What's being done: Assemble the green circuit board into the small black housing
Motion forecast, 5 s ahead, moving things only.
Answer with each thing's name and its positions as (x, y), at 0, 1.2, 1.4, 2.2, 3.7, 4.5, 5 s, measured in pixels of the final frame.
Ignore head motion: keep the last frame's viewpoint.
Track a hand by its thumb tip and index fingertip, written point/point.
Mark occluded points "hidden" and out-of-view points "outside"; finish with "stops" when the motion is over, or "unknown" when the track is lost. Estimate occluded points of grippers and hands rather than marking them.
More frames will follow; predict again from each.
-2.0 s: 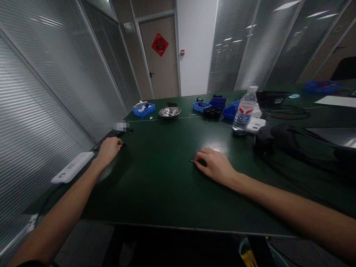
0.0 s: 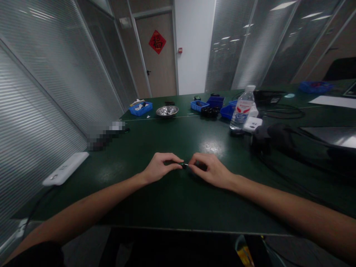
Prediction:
thin metal-tipped hand tool: (190, 165) (193, 164) (193, 164) (193, 159) (192, 159) (206, 132) (216, 138)
left hand: (182, 168)/(185, 164) (185, 174)/(190, 162) (184, 174)/(191, 162) (178, 157)/(184, 159) (172, 157)/(174, 147) stops
right hand: (192, 167)/(192, 169) (192, 165)/(191, 165) (193, 166)/(192, 165) (196, 160)/(192, 158) (196, 161)/(201, 166) (209, 133)/(209, 136) (220, 138)/(223, 141)

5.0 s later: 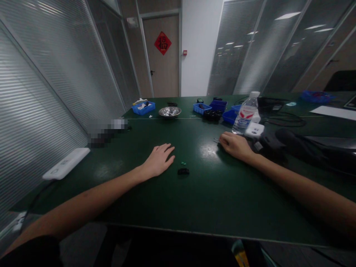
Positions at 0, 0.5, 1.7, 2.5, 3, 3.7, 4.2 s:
small black housing: (184, 171) (184, 171) (183, 167) (156, 149) (118, 139) hidden hidden
thin metal-tipped hand tool: (218, 142) (196, 140) stops
left hand: (175, 158)/(175, 148) (175, 158)/(175, 148) (183, 169)/(188, 164) (156, 151)/(161, 148) (118, 139)/(121, 138) (117, 139)/(118, 139) (117, 139)/(118, 139)
right hand: (222, 141)/(225, 145) (197, 140)/(198, 141) stops

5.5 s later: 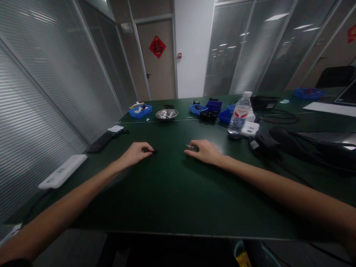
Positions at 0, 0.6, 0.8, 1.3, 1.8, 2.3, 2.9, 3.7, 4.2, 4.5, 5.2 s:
small black housing: (154, 152) (182, 167) (183, 168) (182, 165) (182, 165) (182, 164) (182, 165) (183, 164) (183, 167) stops
thin metal-tipped hand tool: (191, 147) (190, 167) (190, 166) (189, 168) (189, 165) (189, 163) (190, 163) (190, 164) (191, 164) (191, 165) (189, 167)
left hand: (150, 154)/(153, 152) (182, 170)/(184, 168) (182, 170)/(184, 167) (181, 169)/(183, 163) (181, 169)/(182, 165) (181, 168)/(182, 164) (181, 168)/(183, 163) (181, 168)/(183, 162) (182, 171)/(181, 167) stops
right hand: (187, 152)/(191, 151) (188, 171)/(186, 167) (188, 170)/(188, 168) (188, 171)/(187, 170) (187, 168)/(187, 165) (187, 167)/(186, 164) (188, 167)/(187, 165) (189, 168)/(186, 164) (188, 168)/(186, 165) (188, 169)/(186, 165) (186, 171)/(186, 168)

